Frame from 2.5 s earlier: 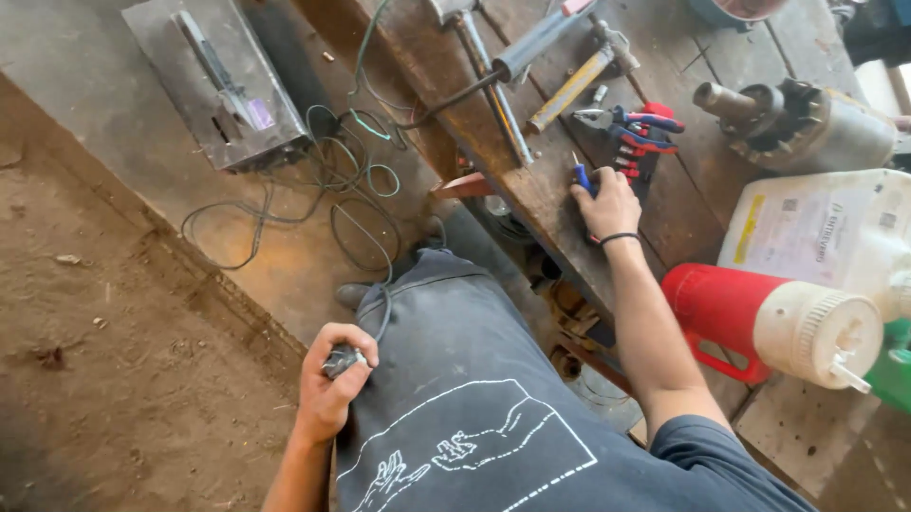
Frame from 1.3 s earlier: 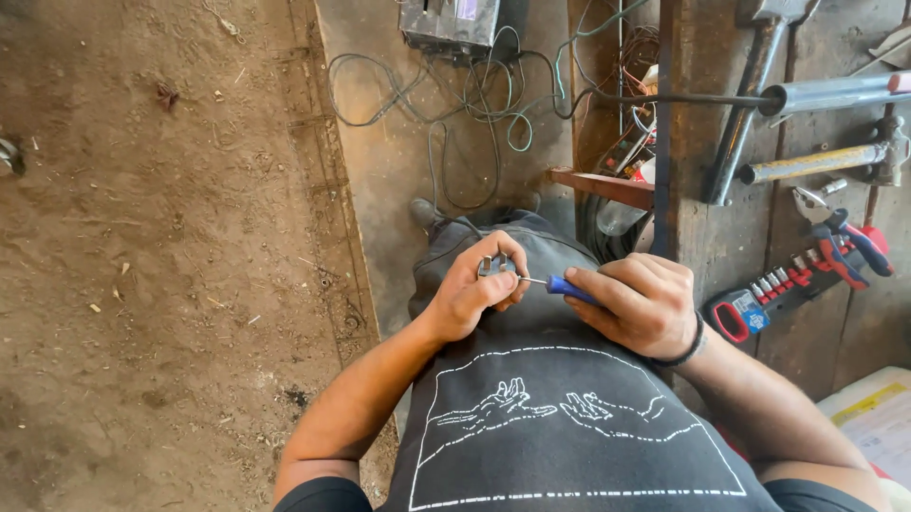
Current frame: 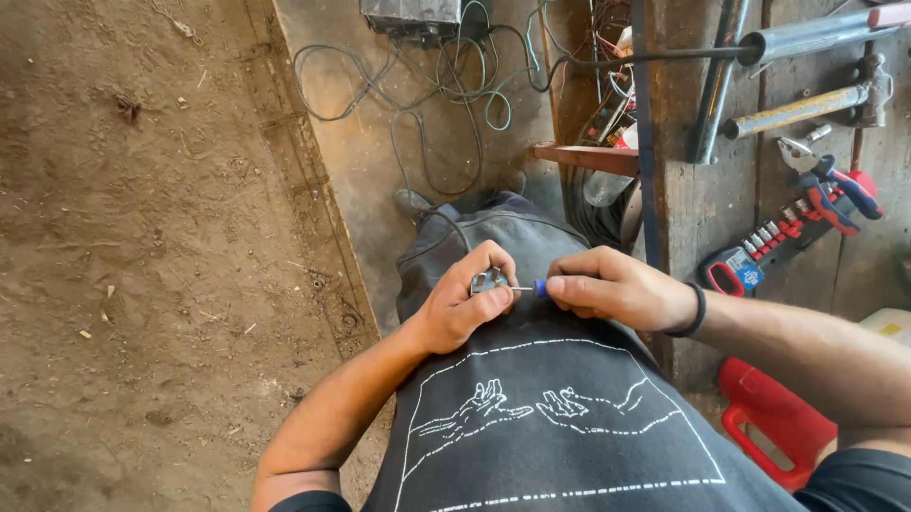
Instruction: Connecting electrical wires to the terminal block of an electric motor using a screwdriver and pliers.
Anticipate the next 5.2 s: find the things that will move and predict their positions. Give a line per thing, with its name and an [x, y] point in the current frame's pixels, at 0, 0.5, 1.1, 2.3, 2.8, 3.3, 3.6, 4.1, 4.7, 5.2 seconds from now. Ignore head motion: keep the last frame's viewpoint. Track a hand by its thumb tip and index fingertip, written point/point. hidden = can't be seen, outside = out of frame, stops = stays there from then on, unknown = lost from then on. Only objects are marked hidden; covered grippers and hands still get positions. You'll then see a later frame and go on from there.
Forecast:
blue-handled screwdriver: [544, 287] [551, 302] [532, 292] [727, 198] hidden hidden hidden hidden hidden hidden
white and black power plug with cord: [488, 282] [488, 289] [475, 272] hidden hidden outside outside outside outside outside
left hand: [511, 291]/[516, 284] [508, 298]/[512, 293] [491, 285]/[491, 267] unknown
right hand: [548, 286]/[561, 304] [542, 313]/[553, 326] [520, 300]/[533, 312] [511, 119]/[516, 111] outside outside outside outside outside outside

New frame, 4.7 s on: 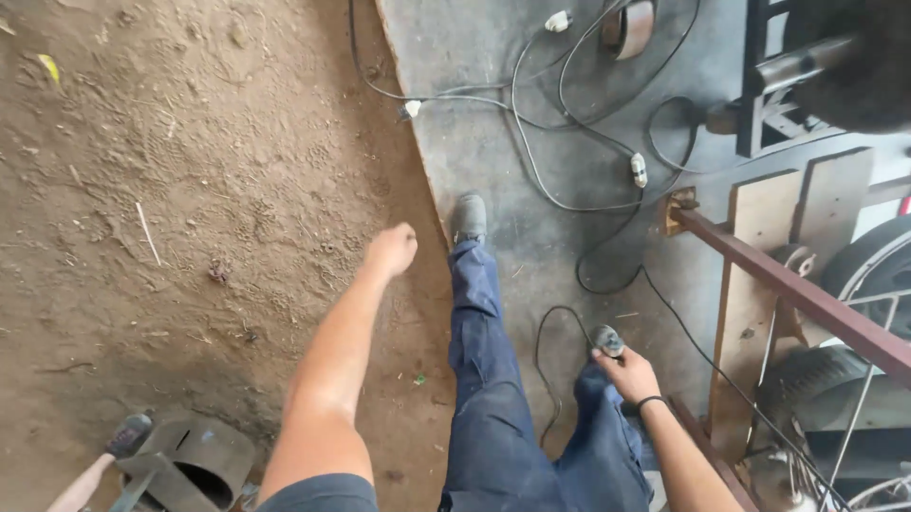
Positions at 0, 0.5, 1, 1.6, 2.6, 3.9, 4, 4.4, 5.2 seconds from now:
white and black power plug with cord: [609, 341] [563, 315] [538, 304] [537, 322] [535, 304] [538, 268] [537, 262] [512, 260] [512, 260]
extension cord socket with gray cable: [410, 110] [410, 108] [436, 160] [481, 196] [554, 270] [537, 248] [535, 241] [507, 245] [507, 245]
left hand: [415, 241]/[413, 236] [412, 115]/[401, 101] [466, 182]/[452, 160] [499, 201]/[492, 194] [592, 249]/[587, 249] [582, 241]/[572, 235] [579, 238]/[566, 231] [494, 277]/[488, 266] outside/[713, 498]
right hand: [593, 352]/[605, 357] [536, 279]/[536, 280] [552, 273]/[554, 281] [559, 302]/[562, 311] [587, 305]/[588, 319] [592, 276]/[597, 283] [595, 274]/[600, 274] [611, 399]/[607, 395] outside

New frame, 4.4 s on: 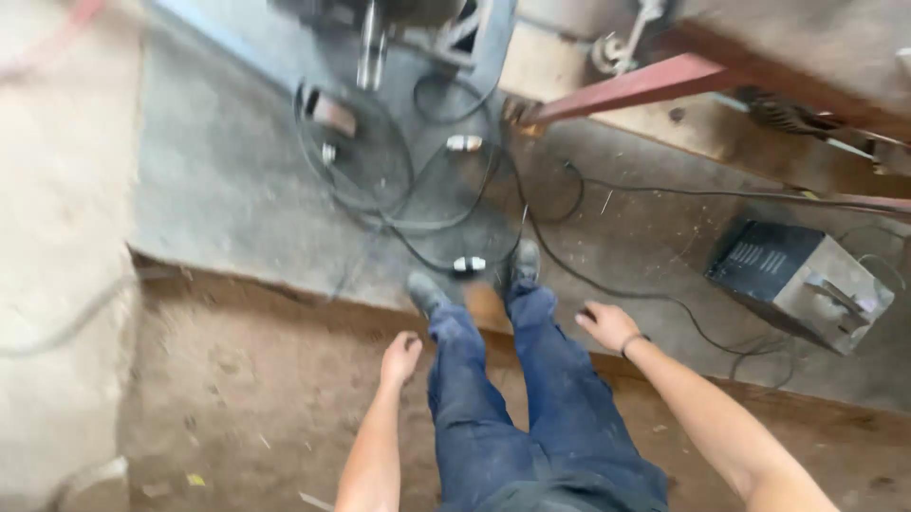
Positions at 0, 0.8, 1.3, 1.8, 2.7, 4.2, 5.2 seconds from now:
left hand: [422, 339]/[418, 334] [690, 326]/[679, 316] [789, 409]/[777, 402] [838, 368]/[816, 358] outside outside outside
right hand: [575, 317]/[581, 311] [699, 476]/[682, 468] [825, 491]/[809, 478] [763, 474]/[737, 464] outside outside outside

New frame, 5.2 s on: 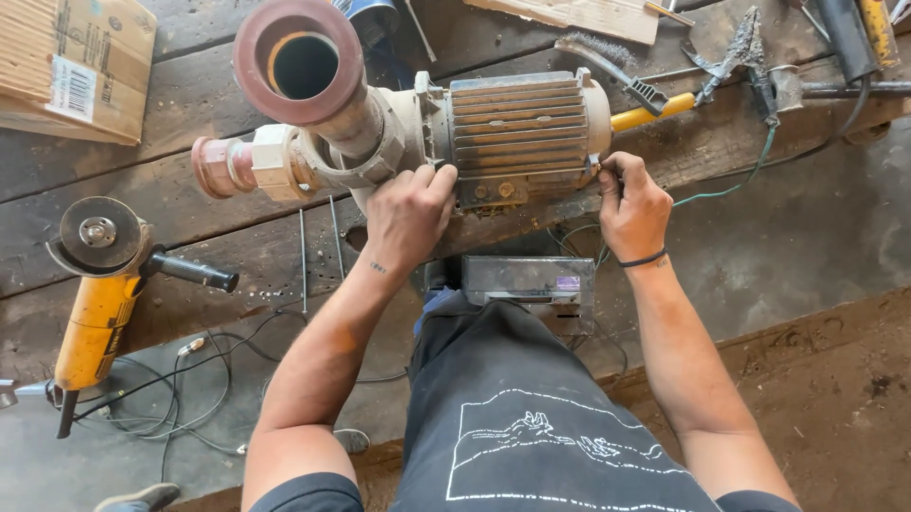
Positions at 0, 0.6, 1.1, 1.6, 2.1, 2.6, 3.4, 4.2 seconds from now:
left hand: [447, 191]/[445, 187] [450, 189]/[448, 187] [453, 190]/[451, 182] [454, 188]/[452, 181] [456, 196]/[454, 180] [496, 255]/[497, 217] [575, 220]/[586, 174] [561, 231]/[575, 179]

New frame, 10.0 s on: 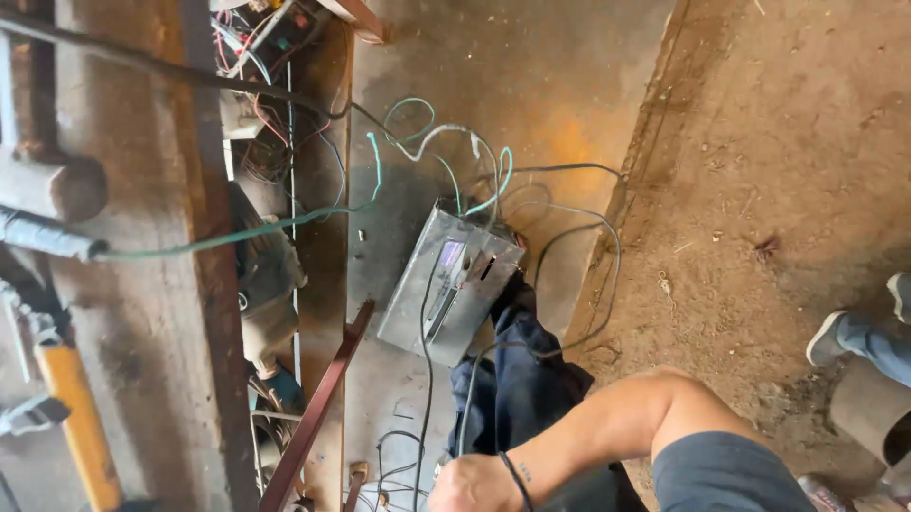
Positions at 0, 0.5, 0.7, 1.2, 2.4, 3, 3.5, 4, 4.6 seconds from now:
metal ground clamp with green wire: [28, 245] [28, 245] [28, 245] [28, 245] [117, 399] [244, 502] outside outside outside
black welding cable: [477, 363] outside outside outside outside [483, 490] outside stops
right hand: outside outside outside outside [192, 268]/[244, 287] unknown

